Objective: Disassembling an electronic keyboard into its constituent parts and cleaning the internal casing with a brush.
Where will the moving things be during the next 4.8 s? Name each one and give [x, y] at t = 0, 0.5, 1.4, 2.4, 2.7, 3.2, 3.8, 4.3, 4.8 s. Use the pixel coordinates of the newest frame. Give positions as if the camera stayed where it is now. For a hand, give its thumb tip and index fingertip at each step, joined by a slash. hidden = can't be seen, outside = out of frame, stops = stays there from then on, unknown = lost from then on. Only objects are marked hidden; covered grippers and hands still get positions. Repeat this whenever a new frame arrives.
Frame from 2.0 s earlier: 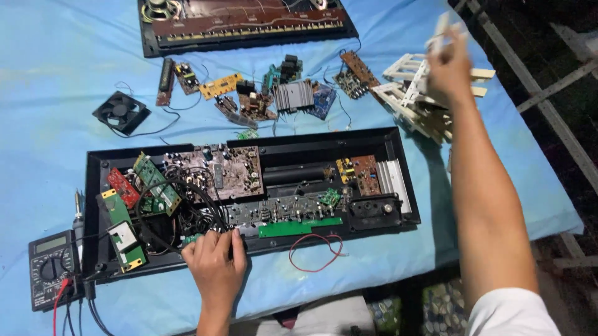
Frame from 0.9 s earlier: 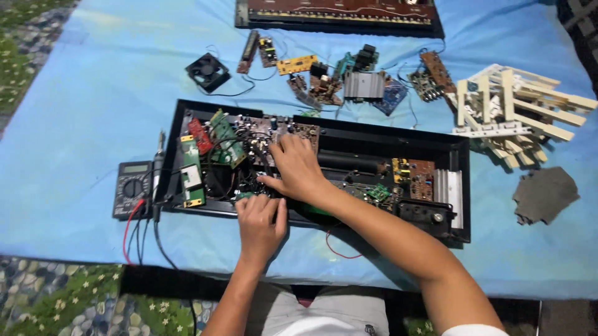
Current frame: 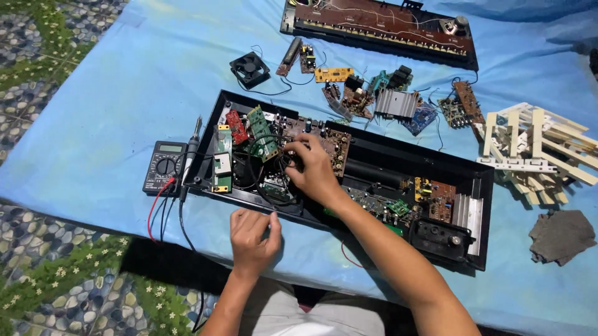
coiled black cable bundle: [276, 173] [335, 121] outside [236, 11] stops
short thin black wire: [278, 92] [278, 92] [278, 92] [264, 49] [272, 97] stops
red circuit board with attached connector board: [236, 127] [236, 127] [236, 127] [236, 127] [236, 127] [236, 127] [236, 127] [235, 131] [255, 114]
long green circuit board with cream edge: [263, 133] [263, 133] [263, 133] [263, 133] [263, 133] [263, 133] [263, 133] [263, 133] [280, 143]
left hand: [272, 214]/[273, 226] [261, 215]/[261, 230] [256, 209]/[259, 229] [261, 215]/[264, 234] [259, 214]/[261, 233] [253, 206]/[254, 228] [255, 213]/[254, 233] stops
right hand: [291, 167]/[285, 150] [358, 114]/[355, 105] outside [280, 47]/[277, 47] [289, 70]/[286, 71] [263, 130]/[258, 105] [231, 139]/[248, 108] [233, 122]/[238, 123] [260, 103]/[259, 103]

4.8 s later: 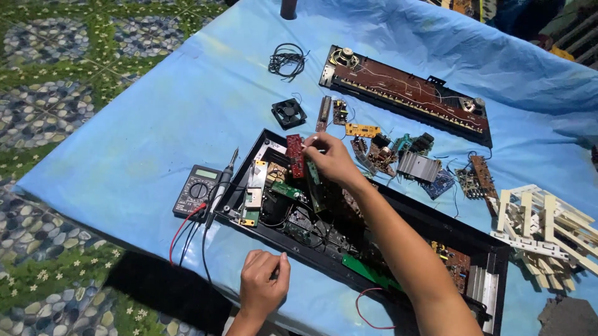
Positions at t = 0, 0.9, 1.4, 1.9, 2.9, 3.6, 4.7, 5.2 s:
red circuit board with attached connector board: [296, 156] [314, 155] [324, 151] [328, 150] [341, 150] [368, 169] [390, 175] [407, 160]
long green circuit board with cream edge: [316, 187] [322, 200] [326, 197] [326, 195] [330, 192] hidden [358, 197] [344, 212]
left hand: [284, 256]/[277, 276] [285, 253]/[279, 273] [284, 254]/[280, 272] [285, 253]/[279, 271] [284, 254]/[282, 268] [359, 191]/[355, 176] [348, 195]/[350, 185] [361, 174]/[361, 153]
right hand: [306, 148]/[304, 148] [322, 162]/[322, 148] [334, 145]/[331, 136] [345, 154]/[341, 133] [352, 162]/[364, 142] [377, 171]/[378, 165] [388, 179]/[398, 166] [417, 160]/[433, 150]

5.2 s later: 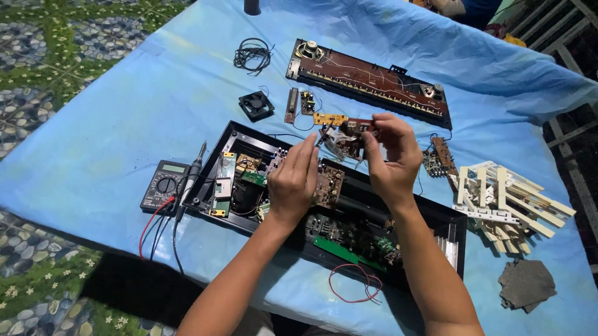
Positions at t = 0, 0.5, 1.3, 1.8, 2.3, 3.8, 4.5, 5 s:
black keyboard bottom casing: [327, 207] [327, 207] [327, 207] [327, 207] [327, 207] [333, 207] [355, 132] [363, 135]
red circuit board with attached connector board: [355, 133] [340, 147] [199, 87] [142, 129] [134, 131] [144, 147] stops
long green circuit board with cream edge: [300, 186] [277, 204] stops
left hand: [316, 151]/[315, 131] [321, 154]/[332, 172] [204, 89]/[209, 101] [155, 143]/[147, 140] [165, 129]/[158, 141] [197, 147]/[196, 165] [220, 135]/[229, 143] [212, 180]/[224, 186]
right hand: [365, 133]/[378, 123] [355, 144]/[367, 128] [305, 201]/[303, 170] [306, 194]/[303, 189] [300, 207]/[297, 193] [315, 241]/[319, 233] [361, 102]/[377, 100] [359, 114]/[375, 109]

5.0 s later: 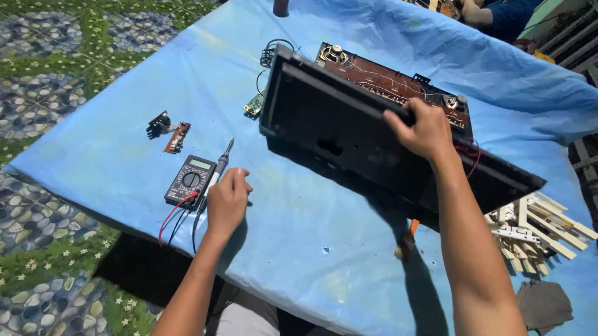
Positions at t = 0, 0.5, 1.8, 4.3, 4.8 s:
black keyboard bottom casing: [388, 140] [355, 225] [329, 248] [308, 244] [330, 245]
small square green circuit board: hidden [406, 212] [396, 249] [350, 180] [350, 180]
gray cleaning cloth: [544, 304] [544, 304] [544, 304] [502, 294] [498, 275]
left hand: [240, 170]/[249, 177] [206, 203]/[220, 206] [206, 226]/[185, 225] [196, 202]/[188, 201] [220, 209]/[217, 219]
right hand: [386, 118]/[403, 114] [346, 260]/[347, 256] [406, 251]/[404, 248] [454, 286]/[469, 278] [470, 259]/[474, 255]

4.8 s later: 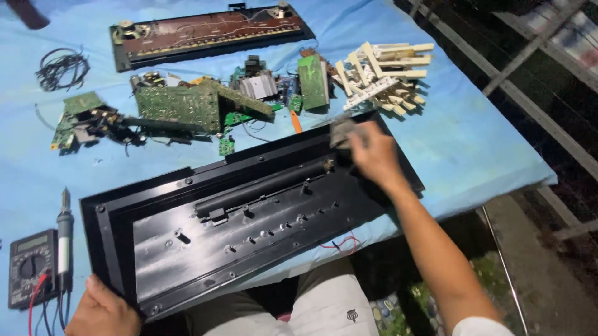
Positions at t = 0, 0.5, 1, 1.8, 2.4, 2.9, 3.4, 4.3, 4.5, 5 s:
black keyboard bottom casing: [248, 215] [249, 219] [254, 212] [249, 226] [252, 223] [253, 221] [254, 223] [247, 220] [250, 221] [267, 212]
gray cleaning cloth: [346, 133] [397, 105] [391, 118] stops
orange-handled brush: [296, 122] [296, 122] [280, 94] [339, 122] [334, 126] [312, 145] [359, 131] [363, 146] [369, 137] [230, 161]
left hand: [88, 276]/[106, 285] [82, 294]/[119, 322] [84, 293]/[116, 313] [85, 292]/[114, 311] [87, 289]/[101, 296] [90, 282]/[100, 289] [87, 284]/[114, 303] [88, 286]/[114, 302] [88, 288]/[109, 304] [92, 282]/[104, 290]
right hand: [352, 136]/[354, 130] [359, 95]/[370, 75] [279, 99]/[279, 103] [369, 116]/[367, 118] [351, 116]/[353, 117] [321, 143]/[320, 143] [372, 126]/[366, 130] [360, 145]/[359, 148] [377, 131]/[365, 141] [251, 148]/[245, 154]

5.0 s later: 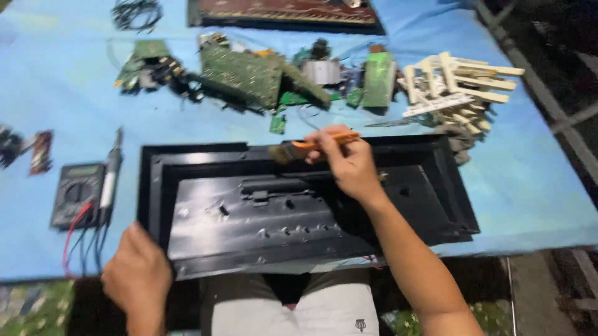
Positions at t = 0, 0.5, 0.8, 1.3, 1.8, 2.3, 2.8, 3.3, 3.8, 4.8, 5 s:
orange-handled brush: [310, 145] [183, 150] [165, 155] [156, 164] [156, 171] [158, 180] [170, 215] [192, 174] [257, 158] [317, 162] [349, 151]
left hand: [134, 227]/[140, 238] [134, 232]/[140, 235] [134, 230]/[146, 237] [128, 231]/[146, 251] [129, 231]/[146, 251] [128, 230]/[147, 251] [129, 230]/[148, 250] [131, 231]/[148, 243] [131, 230]/[148, 249] [133, 229]/[142, 236] [136, 229]/[141, 236]
right hand: [321, 136]/[310, 140] [179, 144]/[176, 158] [159, 156]/[161, 161] [145, 165]/[144, 166] [140, 170]/[139, 173] [145, 182]/[147, 188] [156, 211]/[162, 215] [185, 176]/[191, 181] [249, 165]/[246, 162] [304, 168]/[301, 168] [338, 158]/[336, 158]

